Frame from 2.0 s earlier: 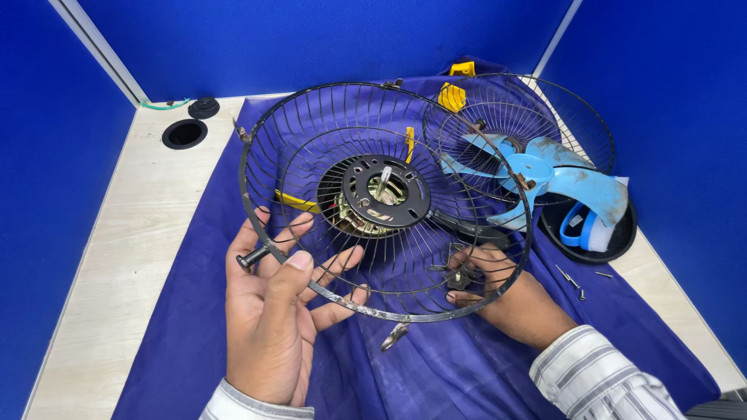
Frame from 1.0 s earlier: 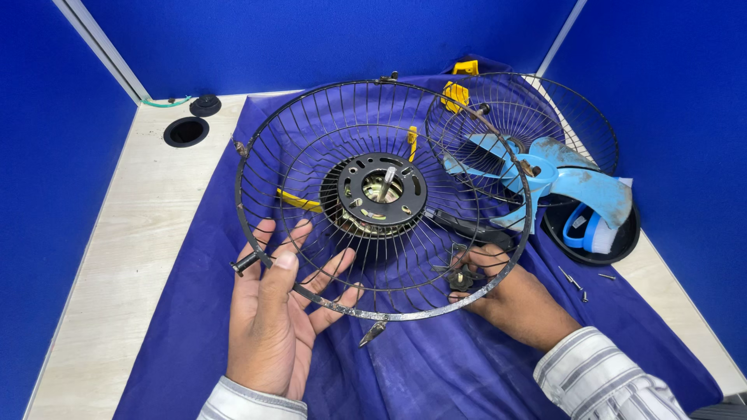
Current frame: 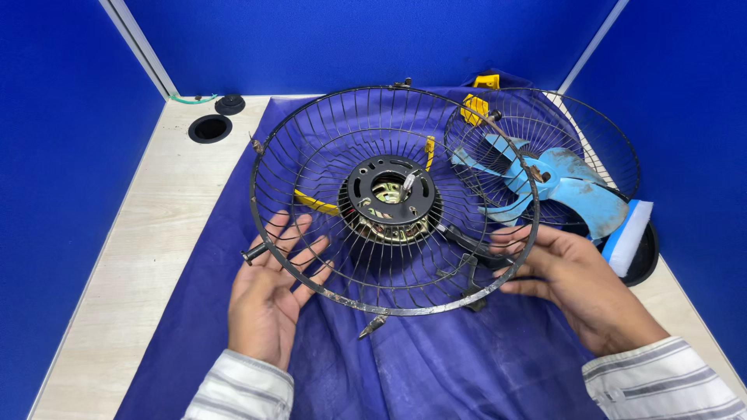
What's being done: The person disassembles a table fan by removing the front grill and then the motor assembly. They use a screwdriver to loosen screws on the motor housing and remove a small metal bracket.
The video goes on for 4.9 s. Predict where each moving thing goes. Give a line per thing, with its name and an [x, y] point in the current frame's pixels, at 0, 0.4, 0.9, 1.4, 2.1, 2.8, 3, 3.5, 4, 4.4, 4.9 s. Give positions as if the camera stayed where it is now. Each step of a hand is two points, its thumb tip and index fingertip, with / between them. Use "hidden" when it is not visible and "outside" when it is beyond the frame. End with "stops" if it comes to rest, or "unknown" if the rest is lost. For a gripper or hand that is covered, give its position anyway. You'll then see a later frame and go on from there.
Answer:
brass-colored fan motor with shaft: [390, 207] [383, 206] [385, 204] [387, 198] [400, 193] [385, 198] [384, 198] [390, 202] stops
left hand: [285, 270]/[284, 219] [407, 264]/[350, 187] [407, 265]/[347, 186] [397, 257]/[348, 185] [325, 276]/[292, 201] [305, 278]/[273, 216] [307, 284]/[275, 224] [257, 285]/[250, 239] [318, 300]/[290, 246] [318, 301]/[286, 249] [316, 293]/[289, 243]
right hand: [513, 248]/[492, 239] [438, 274]/[432, 223] [558, 122]/[554, 105] [390, 171]/[378, 151] [398, 163]/[392, 154] [402, 176]/[393, 168] [402, 177]/[392, 169] [401, 174]/[394, 168] [405, 177]/[396, 169] [440, 167]/[424, 153] [425, 190]/[409, 165]

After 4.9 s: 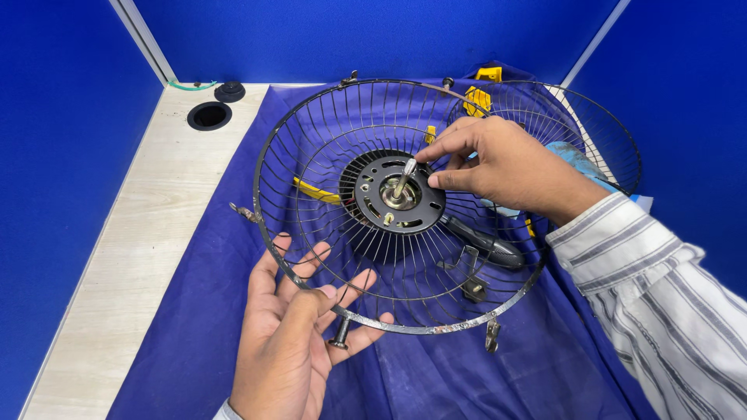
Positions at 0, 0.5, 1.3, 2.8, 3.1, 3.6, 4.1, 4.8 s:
small silver screw: hidden hidden hidden [595, 286] [586, 280] [634, 169] [411, 156] [388, 156]
left hand: [320, 293]/[291, 240] [300, 285]/[295, 237] [279, 250]/[280, 207] [274, 234]/[301, 207] [277, 244]/[303, 215] [294, 256]/[294, 211] [315, 259]/[294, 218] [307, 268]/[285, 232]
right hand: [432, 186]/[416, 160] [433, 187]/[418, 157] [394, 175]/[393, 159] [616, 182]/[609, 167] [589, 293]/[590, 278] [638, 177]/[636, 166] [421, 154]/[412, 138] [401, 153]/[396, 140]

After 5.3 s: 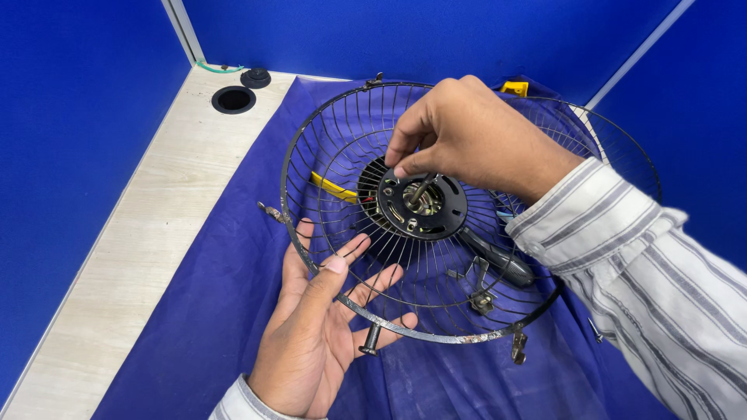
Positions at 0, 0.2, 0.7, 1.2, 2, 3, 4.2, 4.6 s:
black wire fan grill with clips: [421, 207] [419, 207] [416, 204] [415, 203] [407, 195] [410, 194] [424, 205] [424, 206]
small silver screw: [393, 174] [384, 185] [384, 191] [385, 181] stops
left hand: [328, 258]/[308, 222] [327, 260]/[308, 222] [322, 255]/[307, 216] [321, 251]/[310, 212] [299, 240]/[297, 203] [288, 220]/[301, 188] [310, 224]/[310, 193] [303, 222]/[308, 193]
right hand: [403, 174]/[394, 157] [390, 180]/[385, 164] [386, 190]/[385, 177] [400, 148]/[392, 133] [419, 220]/[380, 165] [451, 188]/[453, 120] [436, 189]/[428, 174] [441, 190]/[431, 173]

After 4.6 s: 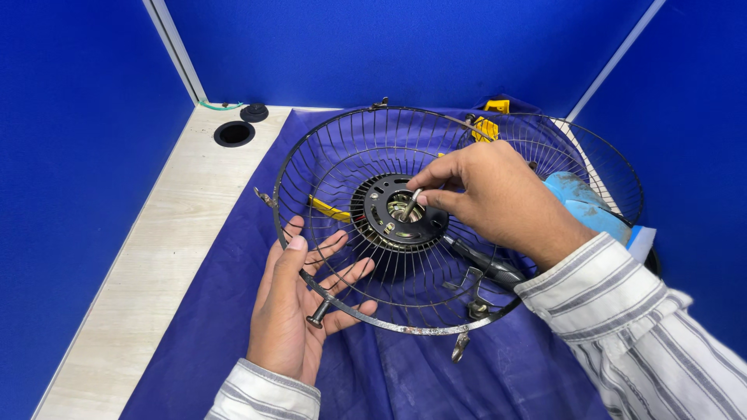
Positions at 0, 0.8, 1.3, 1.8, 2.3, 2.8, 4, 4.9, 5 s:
black wire fan grill with clips: [406, 216] [402, 215] [406, 216] [418, 208] [412, 216] [415, 218] [435, 192] [526, 44] [563, 50]
small silver screw: [375, 196] [368, 196] [455, 124] [556, 284] stops
left hand: [290, 238]/[297, 212] [295, 238]/[304, 214] [300, 241]/[290, 213] [314, 246]/[304, 212] [311, 269]/[294, 229] [318, 278]/[294, 235] [265, 228]/[292, 192] [319, 148]/[288, 65] [349, 177]/[318, 75]
right hand: [420, 200]/[410, 185] [376, 201]/[378, 190] [473, 137]/[483, 133] [548, 301]/[566, 300] [548, 317]/[564, 311] [562, 200]/[534, 219] [565, 206]/[547, 196] [657, 128]/[711, 92] [685, 113]/[710, 88]

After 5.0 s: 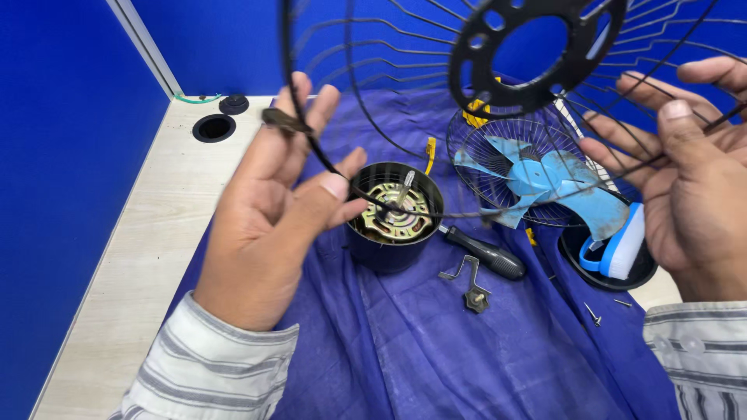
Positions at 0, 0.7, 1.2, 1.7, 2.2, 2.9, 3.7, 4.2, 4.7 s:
black wire fan grill with clips: [533, 52] [605, 118] [555, 172] [535, 173] stops
black motor housing: [393, 229] [393, 229] [393, 229] [385, 247] stops
brass-colored fan motor with shaft: [396, 212] [401, 221] [383, 235] [390, 237] [393, 231] [387, 235] [387, 229] [395, 236] [394, 238]
left hand: [333, 189]/[299, 91] [411, 191]/[410, 185] [384, 203]/[391, 197] [396, 247]/[370, 181] [409, 293]/[361, 193] [408, 293]/[350, 198] [412, 297]/[353, 200] stops
right hand: [667, 105]/[690, 78] [671, 210]/[657, 209] [627, 223]/[615, 238] [456, 236]/[462, 220] [402, 219]/[404, 214] [394, 225]/[398, 219] [389, 211]/[402, 209] [398, 230]/[407, 220] [406, 241]/[405, 221]

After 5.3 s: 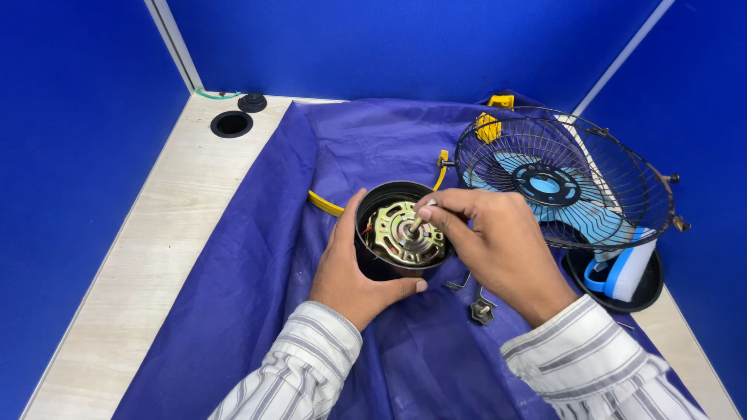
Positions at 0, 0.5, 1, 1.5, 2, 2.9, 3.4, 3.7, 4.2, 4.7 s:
right hand: [426, 211]/[422, 202] [405, 184]/[425, 192] [420, 221]/[403, 214] [397, 210]/[403, 198] [412, 247]/[387, 202] [433, 266]/[368, 229] [429, 274]/[375, 233] [441, 265]/[385, 222] [421, 234]/[409, 225] [417, 206]/[421, 196]

